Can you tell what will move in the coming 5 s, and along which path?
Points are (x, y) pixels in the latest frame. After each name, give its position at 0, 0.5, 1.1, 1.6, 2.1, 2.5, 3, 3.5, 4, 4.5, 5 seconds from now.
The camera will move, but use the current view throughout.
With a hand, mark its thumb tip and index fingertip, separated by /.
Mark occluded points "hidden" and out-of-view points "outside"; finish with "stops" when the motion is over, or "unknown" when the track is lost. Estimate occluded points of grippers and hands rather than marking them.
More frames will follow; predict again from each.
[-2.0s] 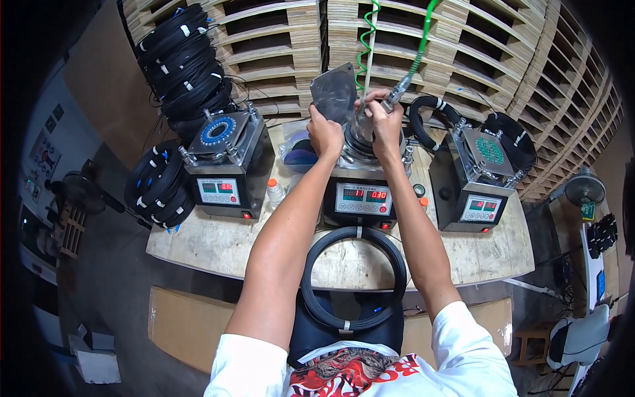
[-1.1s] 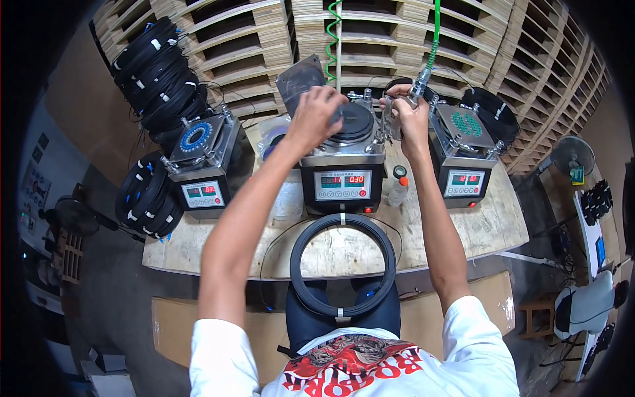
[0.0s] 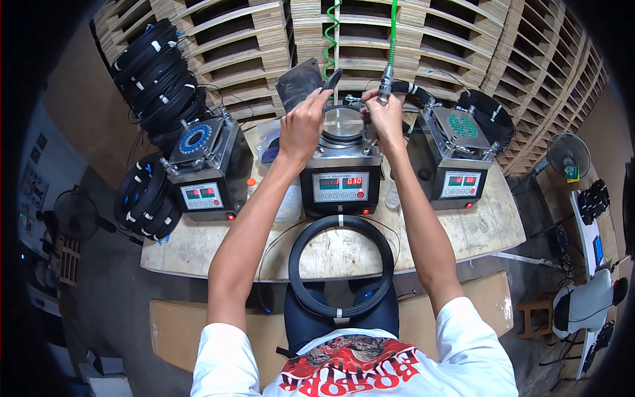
metal spray gun on green hose: (379, 103) (376, 108) (374, 101) (408, 95) (407, 86) (384, 63) (364, 67) (358, 68) (351, 69) stops
round black rubber polishing pad: (331, 82) (333, 83) (332, 83) (344, 123) (344, 123) (349, 122) (343, 124) stops
clear bottle with orange cap: (392, 197) (392, 197) (392, 197) (392, 197) (392, 197) (392, 197) (392, 197) (392, 197) (401, 188) (360, 114) (313, 111)
left hand: (318, 112)/(328, 92) (321, 111)/(328, 90) (319, 109)/(330, 88) (337, 133)/(349, 126) (343, 135)/(352, 128) (343, 130)/(347, 123) (340, 110)/(341, 106) (280, 100)/(279, 96) (293, 105)/(292, 98) stops
right hand: (368, 101)/(363, 100) (370, 101)/(364, 100) (365, 98)/(361, 95) (402, 94)/(399, 85) (399, 90)/(394, 80) (367, 61)/(365, 63) (367, 72)/(369, 64) (414, 168)/(411, 147) (393, 192)/(400, 180) (388, 124)/(375, 105) (331, 103)/(326, 103)

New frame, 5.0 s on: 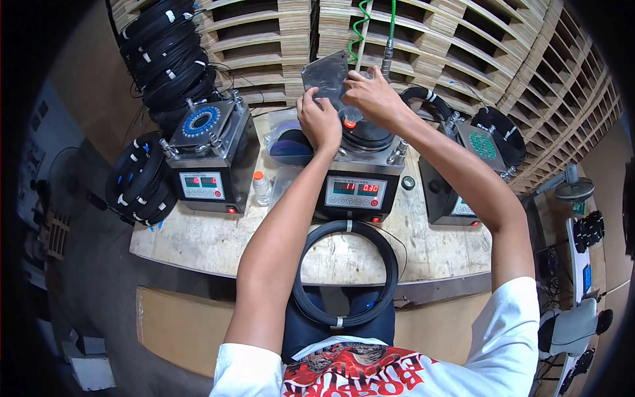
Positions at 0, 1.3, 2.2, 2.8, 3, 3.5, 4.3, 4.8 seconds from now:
square metal fixture plate with green connectors: (325, 79) (323, 80) (320, 85) (369, 95) (367, 94) (360, 113) (363, 123) (362, 122)
clear bottle with orange cap: (352, 113) (429, 158) (412, 206) stops
left hand: (318, 99)/(314, 92) (311, 111)/(311, 97) (312, 107)/(303, 110) (334, 115)/(341, 73) (338, 100)/(322, 83) (328, 114)/(324, 102) (327, 128)/(316, 103) (336, 149)/(315, 102)
right hand: (356, 102)/(351, 102) (415, 162)/(424, 144) (428, 177)/(438, 164) (392, 97)/(393, 92) (394, 97)/(392, 86) (385, 115)/(389, 103) (389, 128)/(393, 116) (384, 152)/(395, 121)

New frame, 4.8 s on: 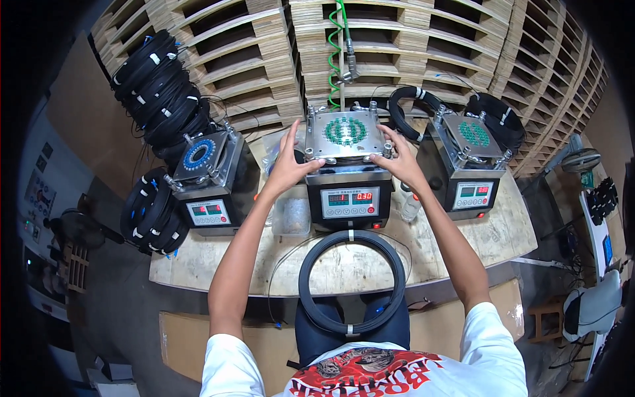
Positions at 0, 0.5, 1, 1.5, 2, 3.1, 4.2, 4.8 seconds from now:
black cable coil with white tape and blue connectors: (351, 283) (351, 283) (351, 283) (351, 283) (354, 284) (188, 232) (189, 194) (165, 204)
left hand: (323, 164)/(297, 122) (325, 110)/(315, 100) (316, 119)/(313, 107) (282, 246)/(279, 238) (314, 261)/(301, 256) (164, 226)/(155, 219) (177, 202)/(176, 199) (179, 225)/(189, 227)
right hand: (370, 159)/(377, 126) (354, 106)/(357, 99) (366, 118)/(365, 103) (398, 230)/(394, 220) (398, 252)/(402, 250) (235, 192)/(246, 176) (242, 188)/(258, 175) (212, 227)/(213, 231)

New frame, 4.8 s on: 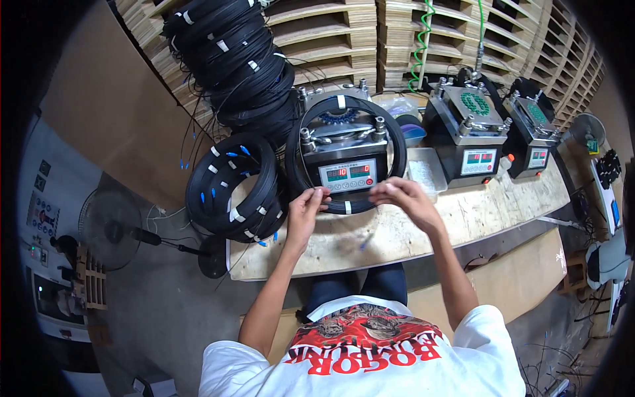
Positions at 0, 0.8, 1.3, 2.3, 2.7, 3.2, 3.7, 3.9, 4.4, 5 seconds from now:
left hand: (319, 190)/(328, 192) (306, 197)/(302, 193) (269, 125)/(272, 121) (295, 94)/(296, 89) (301, 92)/(301, 92) (310, 97)/(308, 98) (322, 101)/(318, 99) (322, 101)/(319, 98) (326, 96)/(328, 97) (322, 101)/(318, 101)
right hand: (388, 184)/(379, 190) (406, 193)/(402, 186) (422, 102)/(418, 94) (352, 91)/(350, 90) (358, 94)/(356, 90) (350, 102)/(345, 98) (348, 104)/(354, 99) (347, 102)/(354, 99) (348, 100)/(353, 97) (346, 100)/(351, 95)

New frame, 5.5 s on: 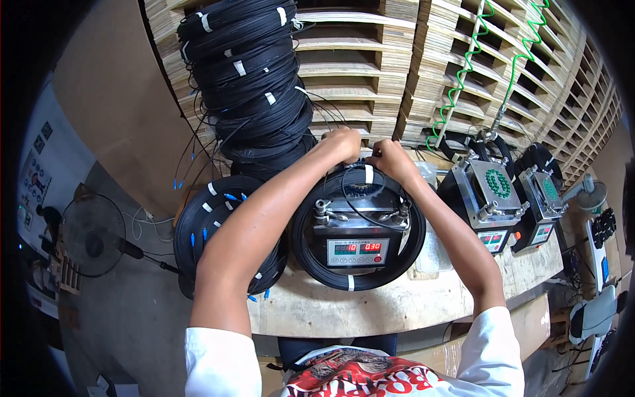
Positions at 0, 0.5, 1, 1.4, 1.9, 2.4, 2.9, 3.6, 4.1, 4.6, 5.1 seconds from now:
left hand: (344, 156)/(342, 152) (357, 145)/(355, 141) (356, 148)/(361, 148) (356, 149)/(361, 149) (369, 140)/(368, 139) (351, 127)/(342, 138) (320, 134)/(318, 138) (315, 133)/(316, 132) (313, 151)/(309, 140) (349, 231)/(329, 218) (309, 213)/(306, 212)
right hand: (369, 160)/(375, 153) (363, 146)/(374, 139) (390, 135)/(392, 142) (386, 137)/(386, 137) (391, 139)/(386, 135) (391, 146)/(400, 126) (402, 161)/(402, 141) (404, 161)/(405, 145) (403, 159)/(403, 146) (405, 161)/(404, 150) (407, 161)/(404, 152)

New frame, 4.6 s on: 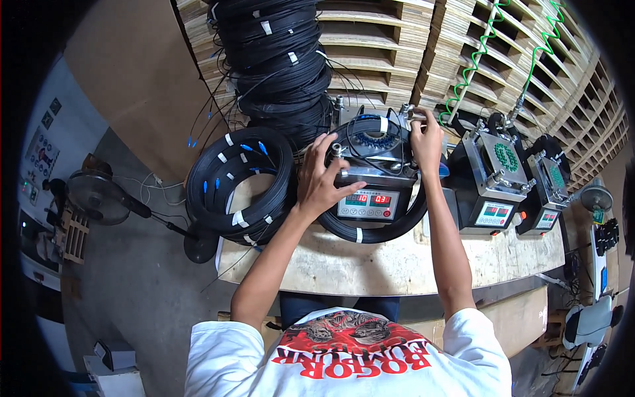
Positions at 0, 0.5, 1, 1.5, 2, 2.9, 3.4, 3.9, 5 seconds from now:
left hand: (360, 178)/(341, 164) (322, 159)/(320, 158) (320, 162)/(315, 159) (318, 155)/(308, 139) (321, 152)/(316, 139) (320, 151)/(315, 142) (321, 151)/(316, 142) (322, 151)/(316, 142) (333, 157)/(318, 139)
right hand: (416, 120)/(416, 111) (418, 120)/(416, 113) (418, 121)/(416, 116) (392, 163)/(419, 142) (417, 178)/(423, 165) (427, 170)/(428, 167) (427, 171)/(428, 167) (422, 174)/(426, 173) (431, 182)/(435, 176)

